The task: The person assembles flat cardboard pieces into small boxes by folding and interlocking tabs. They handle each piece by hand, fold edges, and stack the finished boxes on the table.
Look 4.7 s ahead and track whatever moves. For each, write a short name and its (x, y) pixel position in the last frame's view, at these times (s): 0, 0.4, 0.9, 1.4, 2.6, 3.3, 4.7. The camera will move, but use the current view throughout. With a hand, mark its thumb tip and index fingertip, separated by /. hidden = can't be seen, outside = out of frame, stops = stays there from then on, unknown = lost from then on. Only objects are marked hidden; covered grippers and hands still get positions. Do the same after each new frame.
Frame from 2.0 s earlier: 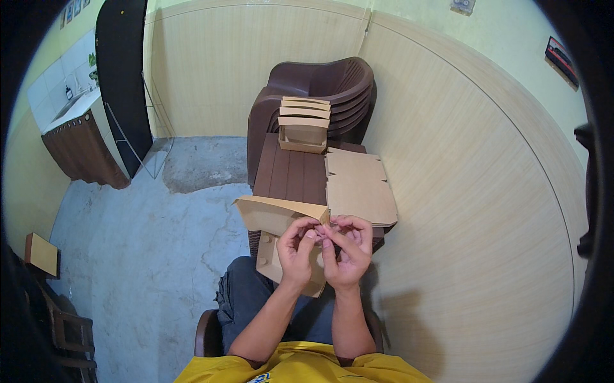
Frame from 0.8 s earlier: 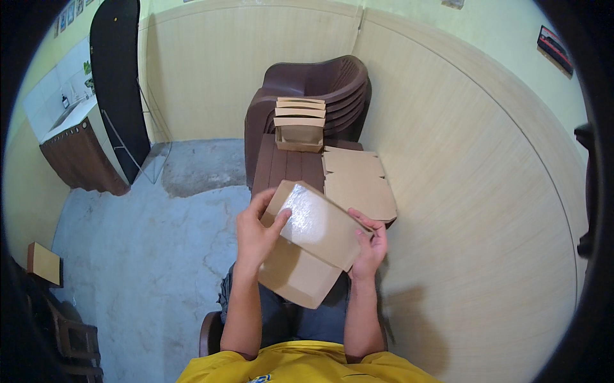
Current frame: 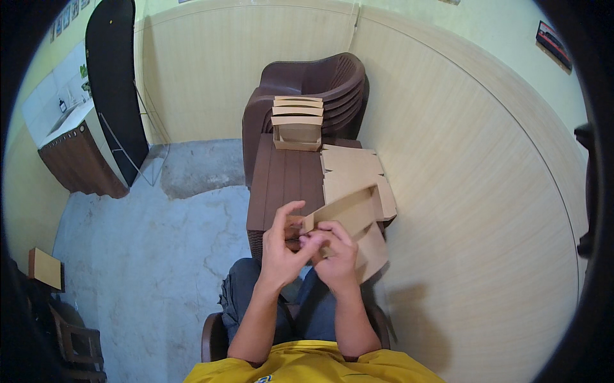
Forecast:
brown cardboard clamshell box: (353, 230) (357, 212) (324, 216) (324, 251) (325, 241) (321, 239) (320, 234)
left hand: (318, 236)/(306, 210) (287, 217)/(294, 219) (312, 234)/(307, 217) (306, 234)/(308, 220) (308, 233)/(300, 220) (310, 236)/(298, 233) (307, 238)/(294, 245)
right hand: (308, 238)/(312, 232) (310, 236)/(313, 232) (314, 231)/(314, 227) (326, 226)/(325, 224) (315, 236)/(318, 228) (314, 243)/(316, 232) (314, 240)/(315, 234)

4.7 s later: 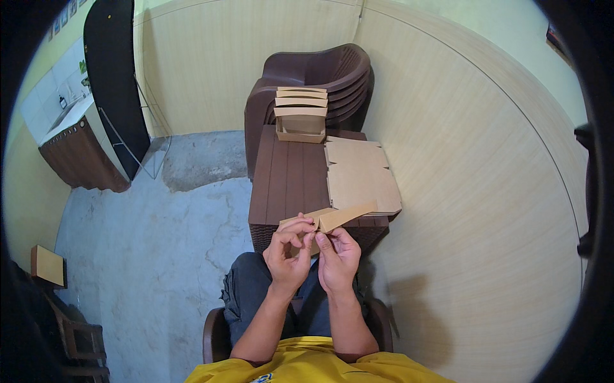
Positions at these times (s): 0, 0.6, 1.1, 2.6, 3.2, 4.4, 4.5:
brown cardboard clamshell box: (324, 228) (331, 239) (330, 242) (335, 248) (338, 241) (345, 249) (346, 249)
left hand: (311, 233)/(297, 240) (312, 232)/(305, 227) (315, 235)/(313, 226) (318, 244)/(310, 233) (322, 247)/(318, 239) (319, 242)/(305, 230) (319, 241)/(306, 230)
right hand: (318, 235)/(319, 228) (320, 237)/(325, 231) (326, 238)/(326, 231) (328, 246)/(328, 241) (330, 242)/(331, 239) stops

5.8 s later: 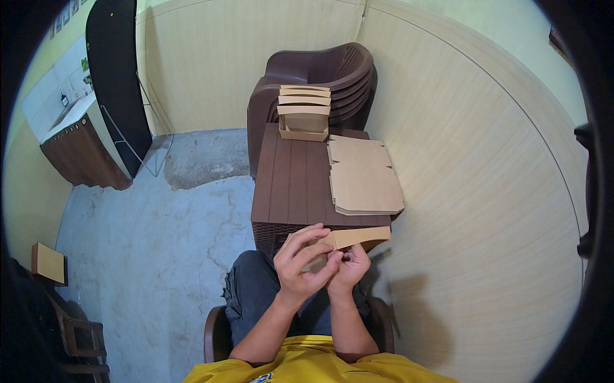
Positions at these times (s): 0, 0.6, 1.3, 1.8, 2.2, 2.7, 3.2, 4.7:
brown cardboard clamshell box: (341, 244) (320, 244) (293, 205) (301, 171) (351, 130) (375, 118) (356, 117) (354, 115)
left hand: (333, 249)/(328, 244) (305, 231)/(294, 212) (258, 176)/(256, 163) (263, 154)/(264, 147) (309, 166)/(309, 160) (326, 183)/(322, 172) (322, 183)/(321, 178) (346, 214)/(337, 187)
right hand: (332, 242)/(332, 234) (320, 248)/(316, 233) (325, 212)/(325, 203) (321, 210)/(318, 203) (373, 152)/(372, 148) (388, 148)/(388, 145) (363, 140)/(361, 139) (361, 202)/(373, 184)

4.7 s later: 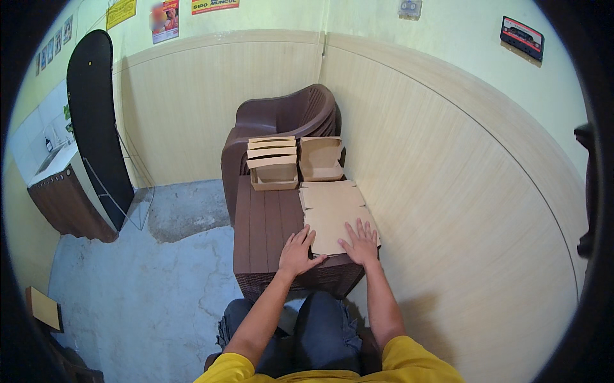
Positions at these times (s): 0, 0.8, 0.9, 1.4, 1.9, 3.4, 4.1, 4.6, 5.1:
brown cardboard clamshell box: (321, 160) (321, 160) (321, 160) (321, 160) (321, 160) (329, 154) (325, 201) (305, 191) (306, 192)
left hand: (325, 255)/(312, 231) (324, 257)/(312, 233) (324, 257)/(312, 233) (323, 253)/(317, 238) (321, 250)/(316, 238) (298, 245)/(298, 227) (306, 219)/(275, 169) (301, 213)/(273, 196) (287, 226)/(262, 195)
right hand: (339, 241)/(348, 223) (338, 240)/(349, 225) (338, 240)/(349, 225) (335, 246)/(344, 229) (342, 257)/(336, 244) (322, 171)/(331, 168) (364, 193)/(358, 197) (347, 195)/(334, 196) (335, 225)/(340, 217)

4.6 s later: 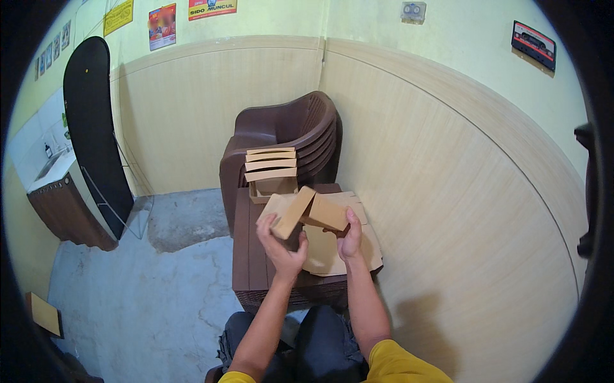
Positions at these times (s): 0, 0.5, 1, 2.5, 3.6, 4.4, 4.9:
brown cardboard clamshell box: (305, 211) (307, 210) (269, 234) (263, 229) (263, 229) (263, 229) (262, 240)
stack of nested cardboard boxes: (272, 173) (272, 173) (272, 173) (302, 206) (318, 248) (344, 208) (275, 201)
left hand: (301, 231)/(272, 214) (287, 244)/(261, 211) (227, 245)/(226, 236) (244, 252)/(229, 233) (308, 291)/(277, 219) (258, 254)/(238, 236) (246, 256)/(240, 250)
right hand: (349, 210)/(335, 211) (337, 240)/(341, 233) (301, 250)/(304, 244) (354, 202)/(342, 212) (363, 205)/(353, 219) (397, 207)/(378, 203) (304, 244)/(309, 218)

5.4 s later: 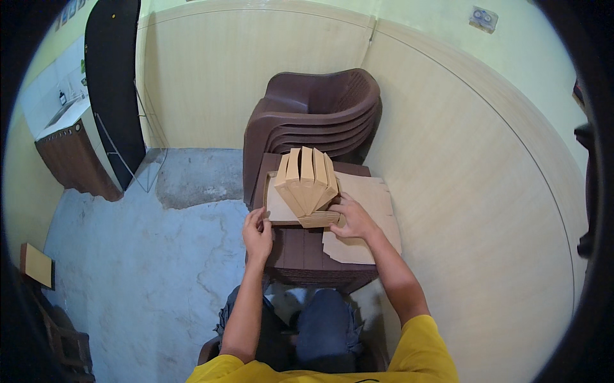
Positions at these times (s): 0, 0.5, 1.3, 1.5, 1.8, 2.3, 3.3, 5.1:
brown cardboard clamshell box: (291, 209) (290, 208) (282, 208) (276, 207) (256, 204) (261, 203) (268, 201) (271, 194)
stack of nested cardboard boxes: (308, 187) (311, 174) (309, 190) (304, 187) (288, 188) (294, 188) (297, 184) (300, 183)
left hand: (266, 221)/(263, 209) (266, 224)/(260, 213) (263, 222)/(255, 207) (255, 220)/(240, 207) (241, 220)/(230, 212) (250, 213)/(235, 207) (258, 217)/(244, 208) (261, 220)/(246, 208)
right hand: (331, 228)/(329, 211) (331, 220)/(329, 211) (325, 236)/(323, 225) (318, 234)/(318, 225) (296, 234)/(293, 219) (298, 237)/(299, 222) (304, 230)/(316, 213) (306, 230)/(315, 218)

